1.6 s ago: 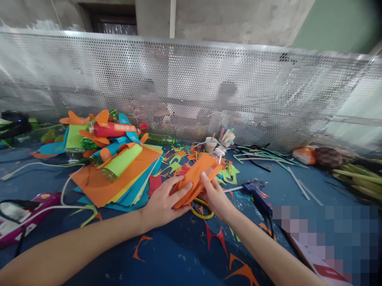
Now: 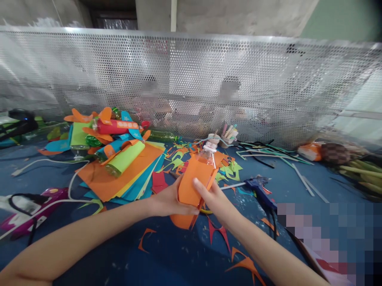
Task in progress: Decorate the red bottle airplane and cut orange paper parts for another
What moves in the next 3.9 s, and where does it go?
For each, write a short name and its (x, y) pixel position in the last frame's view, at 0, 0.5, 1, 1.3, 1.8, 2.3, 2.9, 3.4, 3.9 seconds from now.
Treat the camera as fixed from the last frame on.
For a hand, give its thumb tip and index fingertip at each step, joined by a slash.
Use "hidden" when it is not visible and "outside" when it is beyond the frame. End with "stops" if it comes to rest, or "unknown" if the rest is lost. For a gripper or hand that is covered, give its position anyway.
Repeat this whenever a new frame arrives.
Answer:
clear plastic bottle: (197, 182) (191, 183) (186, 177) (185, 179) (186, 182) (186, 183) (186, 182) (186, 181) (200, 167)
smaller orange paper sheet: (193, 189) (186, 188) (183, 184) (184, 184) (184, 188) (184, 188) (185, 187) (185, 185) (192, 171)
left hand: (198, 213)/(197, 176) (193, 195)/(193, 181) (190, 197)/(192, 173) (191, 202)/(193, 175) (190, 202)/(195, 179) (192, 202)/(196, 178) (193, 206)/(198, 177) (193, 201)/(196, 180) unknown
right hand: (192, 178)/(190, 167) (215, 164)/(191, 160) (197, 180)/(191, 165) (197, 181)/(192, 162) (196, 182)/(187, 165) (195, 183)/(185, 167) (193, 185)/(184, 168) (191, 184)/(187, 171) (178, 197)/(185, 172)

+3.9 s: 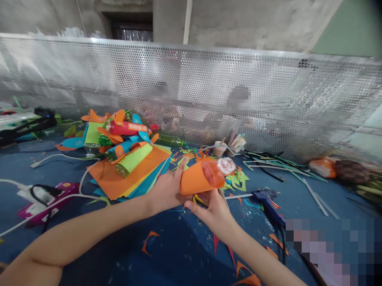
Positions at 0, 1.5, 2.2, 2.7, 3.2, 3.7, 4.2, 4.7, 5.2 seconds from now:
clear plastic bottle: (208, 174) (202, 181) (194, 185) (202, 173) (205, 174) (190, 175) (188, 174) stops
smaller orange paper sheet: (200, 177) (199, 187) (191, 191) (199, 179) (202, 179) (188, 179) (186, 178) (185, 180) (182, 178)
orange paper strip: (221, 169) (221, 169) (221, 169) (221, 169) (221, 169) (221, 169) (219, 171) (221, 170) (196, 177)

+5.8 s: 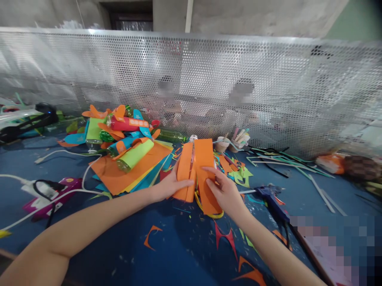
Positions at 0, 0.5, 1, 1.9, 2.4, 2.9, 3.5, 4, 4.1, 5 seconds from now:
clear plastic bottle: (188, 168) (191, 169) (202, 166) (182, 169) (176, 152) (174, 150) (180, 151) stops
smaller orange paper sheet: (186, 172) (188, 173) (199, 171) (201, 174) (207, 168) (191, 206) (185, 206) (185, 203) (184, 200) (193, 188)
orange paper strip: (207, 175) (220, 176) (220, 167) (220, 167) (220, 167) (220, 167) (220, 167) (220, 173) (223, 174) (237, 193)
left hand: (195, 181)/(184, 155) (195, 185)/(183, 153) (202, 198)/(189, 156) (190, 169)/(178, 153) (180, 149)/(170, 142) (182, 156)/(182, 153) (180, 172)/(180, 172) (172, 173)/(171, 171) (172, 171)/(172, 167) (165, 176)/(164, 168)
right hand: (209, 178)/(202, 169) (219, 173)/(218, 166) (194, 186)/(196, 174) (210, 175)/(206, 169) (224, 169)/(221, 164) (212, 188)/(205, 178) (215, 180)/(212, 178) (226, 181)/(220, 172) (230, 180)/(222, 171) (213, 184)/(208, 179)

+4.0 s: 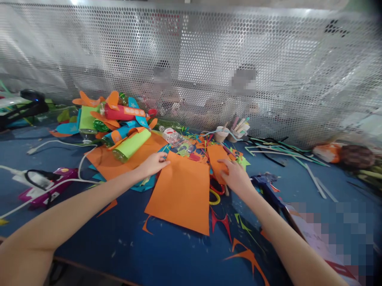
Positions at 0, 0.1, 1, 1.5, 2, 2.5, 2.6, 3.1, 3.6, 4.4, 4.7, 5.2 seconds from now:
smaller orange paper sheet: (182, 191) (182, 188) (190, 177) (197, 163) (212, 159) (220, 157) stops
orange paper strip: (218, 162) (221, 163) (235, 181) stops
large orange paper sheet: (122, 161) (122, 161) (122, 161) (129, 155) (135, 152) (131, 161) (130, 163) (156, 186) (156, 181) (175, 187) (167, 178) (165, 183)
lime green bottle airplane: (133, 143) (133, 143) (133, 143) (133, 143) (133, 143) (133, 143) (133, 143) (133, 143) (130, 145) (141, 153) stops
left hand: (170, 163)/(169, 161) (169, 160)/(169, 157) (162, 165)/(161, 157) (144, 162)/(141, 161) (141, 163)/(139, 169) (151, 145)/(148, 150) (156, 148)/(154, 153) (174, 173)/(178, 176) (153, 160)/(154, 158) (164, 218)/(170, 195) (148, 242)/(165, 199) (151, 171)/(154, 156)
right hand: (223, 170)/(218, 161) (228, 169)/(220, 161) (211, 173)/(205, 169) (212, 170)/(214, 160) (207, 173)/(207, 168) (224, 163)/(219, 156) (218, 163)/(214, 153) (185, 191)/(176, 178) (187, 189)/(183, 189) (212, 216)/(189, 200) (192, 216)/(193, 213) (192, 229)/(183, 212)

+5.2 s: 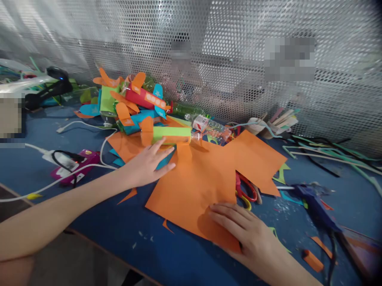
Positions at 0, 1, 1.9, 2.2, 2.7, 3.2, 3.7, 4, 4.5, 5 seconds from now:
smaller orange paper sheet: (257, 159) (257, 159) (257, 159) (257, 159) (257, 159) (257, 159) (257, 159) (257, 159) (262, 145) (269, 152)
orange paper strip: (269, 188) (269, 188) (269, 188) (269, 188) (269, 188) (269, 188) (269, 188) (256, 168) (237, 141) (255, 166)
large orange paper sheet: (196, 188) (198, 188) (204, 174) (204, 173) (208, 177) (173, 132) (162, 108) (167, 114) (170, 122) (170, 122)
lime green bottle airplane: (171, 135) (174, 124) (170, 127) (170, 127) (170, 127) (170, 127) (170, 127) (170, 127) hidden hidden
left hand: (172, 164)/(175, 148) (188, 149)/(186, 139) (175, 190)/(182, 168) (175, 190)/(182, 170) (170, 188)/(190, 181) (150, 147)/(161, 147) (143, 120)/(149, 116) (152, 132)/(155, 115) (215, 186)/(222, 169) (230, 210)/(232, 190)
right hand: (217, 236)/(208, 216) (223, 237)/(209, 221) (231, 212)/(238, 197) (231, 208)/(236, 199) (228, 221)/(230, 196) (229, 217)/(224, 208) (231, 196)/(232, 177) (233, 181)/(236, 171) (242, 158)/(241, 150) (254, 183)/(259, 183)

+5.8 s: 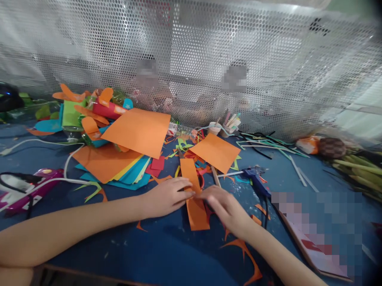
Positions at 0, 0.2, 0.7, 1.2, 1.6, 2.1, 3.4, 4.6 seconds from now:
orange paper strip: (194, 194) (199, 204) (214, 225) (212, 221) (216, 229) (217, 232) (212, 229) (213, 228)
red and yellow scissors: (181, 172) (181, 172) (181, 172) (181, 172) (185, 163) (179, 168) stops
beige pen: (215, 176) (215, 173) (224, 164) (225, 169) (208, 179) (223, 173) (230, 180) (215, 184)
left hand: (186, 199)/(196, 195) (189, 211)/(198, 207) (206, 241)/(214, 215) (197, 198)/(202, 183) (194, 191)/(195, 178) (202, 222)/(210, 206) (211, 196)/(208, 189) (213, 243)/(212, 207)
right hand: (205, 194)/(197, 198) (215, 180)/(212, 174) (221, 169)/(221, 165) (232, 167)/(228, 171) (206, 191)/(206, 188) (227, 167)/(227, 174) (230, 170)/(226, 178) (206, 179)/(213, 184)

